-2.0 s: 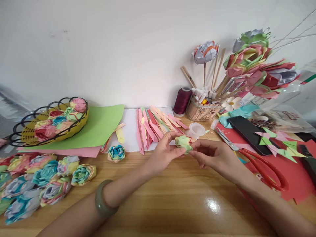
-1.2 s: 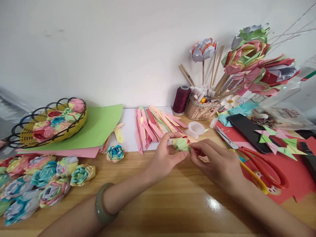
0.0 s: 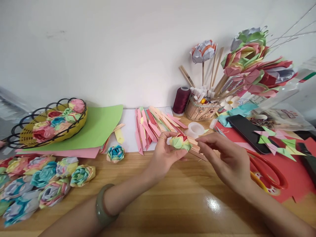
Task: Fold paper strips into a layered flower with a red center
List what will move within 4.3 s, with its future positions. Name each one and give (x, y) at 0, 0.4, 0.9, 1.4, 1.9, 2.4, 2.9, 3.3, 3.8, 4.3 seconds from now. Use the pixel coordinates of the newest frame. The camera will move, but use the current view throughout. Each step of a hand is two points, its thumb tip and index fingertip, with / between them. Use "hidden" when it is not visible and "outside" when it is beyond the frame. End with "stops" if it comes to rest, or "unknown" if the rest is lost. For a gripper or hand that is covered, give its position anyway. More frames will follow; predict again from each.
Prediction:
left hand: (188, 149)/(177, 137) (190, 153)/(179, 138) (190, 154)/(180, 139) (186, 152)/(178, 139) (188, 154)/(179, 140) (189, 155)/(180, 140) (189, 154)/(179, 140) (191, 158)/(181, 141) (190, 155)/(181, 139) (190, 152)/(183, 137)
right hand: (199, 144)/(196, 144) (190, 150)/(192, 151) (192, 151)/(192, 154) (193, 148)/(189, 151) (195, 152)/(191, 154) (196, 151)/(191, 153) (192, 147)/(188, 150) (190, 153)/(193, 157) (192, 151)/(192, 155) (192, 149)/(189, 151)

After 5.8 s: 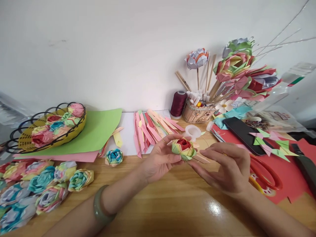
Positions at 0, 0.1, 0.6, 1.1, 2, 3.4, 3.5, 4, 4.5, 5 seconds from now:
green and yellow paper flower with a red center: (184, 149) (184, 149) (184, 148) (182, 144) (178, 143) stops
left hand: (183, 158)/(181, 137) (183, 159)/(184, 136) (175, 145)/(184, 133) (183, 153)/(182, 131) (186, 152)/(178, 128) (186, 151)/(181, 134) (186, 152)/(182, 133) (184, 150)/(181, 135) stops
right hand: (192, 157)/(197, 152) (192, 157)/(197, 153) (192, 155)/(199, 150) (188, 156)/(191, 153) (185, 150)/(188, 150) (190, 151)/(187, 154) (191, 151)/(188, 153) (185, 150)/(186, 152) stops

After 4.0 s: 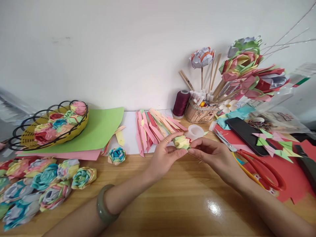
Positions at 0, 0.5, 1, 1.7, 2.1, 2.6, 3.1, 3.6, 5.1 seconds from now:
left hand: (188, 150)/(184, 134) (188, 150)/(184, 133) (187, 151)/(183, 133) (189, 154)/(187, 136) (188, 152)/(185, 134) (188, 157)/(186, 137) (190, 156)/(185, 136) (188, 155)/(184, 133) (188, 154)/(184, 138)
right hand: (189, 149)/(190, 151) (190, 152)/(189, 152) (189, 150)/(188, 152) (188, 154)/(191, 158) (191, 151)/(188, 156) (188, 155)/(189, 159) (190, 153)/(191, 160) (188, 154)/(189, 158) (192, 151)/(191, 153)

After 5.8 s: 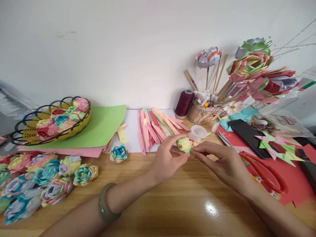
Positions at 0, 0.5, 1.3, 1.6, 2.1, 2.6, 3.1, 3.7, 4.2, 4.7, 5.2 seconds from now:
green and yellow paper flower with a red center: (185, 145) (187, 146) (187, 145) (188, 146) (187, 146) (188, 144) (187, 143) (190, 145) (190, 144) (192, 146) (196, 150)
left hand: (189, 155)/(187, 136) (191, 158)/(191, 138) (192, 156)/(190, 135) (192, 158)/(192, 135) (190, 155)/(190, 133) (192, 155)/(192, 134) (191, 150)/(190, 138) (191, 150)/(188, 137) (193, 157)/(192, 135) (195, 158)/(193, 134) (197, 166)/(198, 138)
right hand: (195, 152)/(191, 154) (193, 155)/(192, 159) (193, 154)/(193, 157) (192, 156)/(193, 159) (193, 153)/(192, 157) (191, 152)/(194, 156) (197, 151)/(196, 152) (200, 156)/(197, 153) (200, 152)/(198, 149) (204, 161)/(196, 161) (198, 160)/(207, 136)

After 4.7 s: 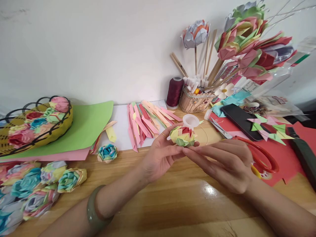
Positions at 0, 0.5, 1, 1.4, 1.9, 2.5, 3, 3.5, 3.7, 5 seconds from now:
left hand: (185, 149)/(182, 124) (187, 158)/(187, 127) (187, 157)/(187, 124) (190, 155)/(185, 119) (187, 146)/(181, 118) (181, 145)/(180, 124) (182, 146)/(175, 121) (184, 144)/(178, 121) (183, 143)/(176, 121) (183, 144)/(174, 126)
right hand: (195, 151)/(186, 152) (189, 150)/(196, 123) (194, 150)/(208, 127) (198, 151)/(192, 153) (195, 144)/(197, 141) (187, 147)/(189, 144) (190, 147)/(193, 147) (187, 143)/(187, 146) (189, 142)/(186, 144) (187, 140)/(188, 145)

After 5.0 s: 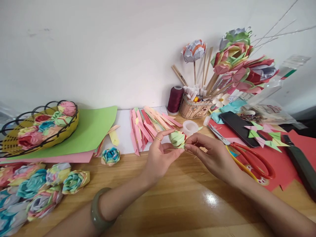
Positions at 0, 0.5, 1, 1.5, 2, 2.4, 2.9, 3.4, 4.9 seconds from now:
right hand: (187, 145)/(187, 149) (187, 148)/(185, 152) (184, 153)/(189, 158) (188, 148)/(183, 150) (185, 150)/(184, 153) (182, 152)/(186, 155) (185, 148)/(182, 152) (185, 147)/(182, 146) (185, 152)/(184, 154)

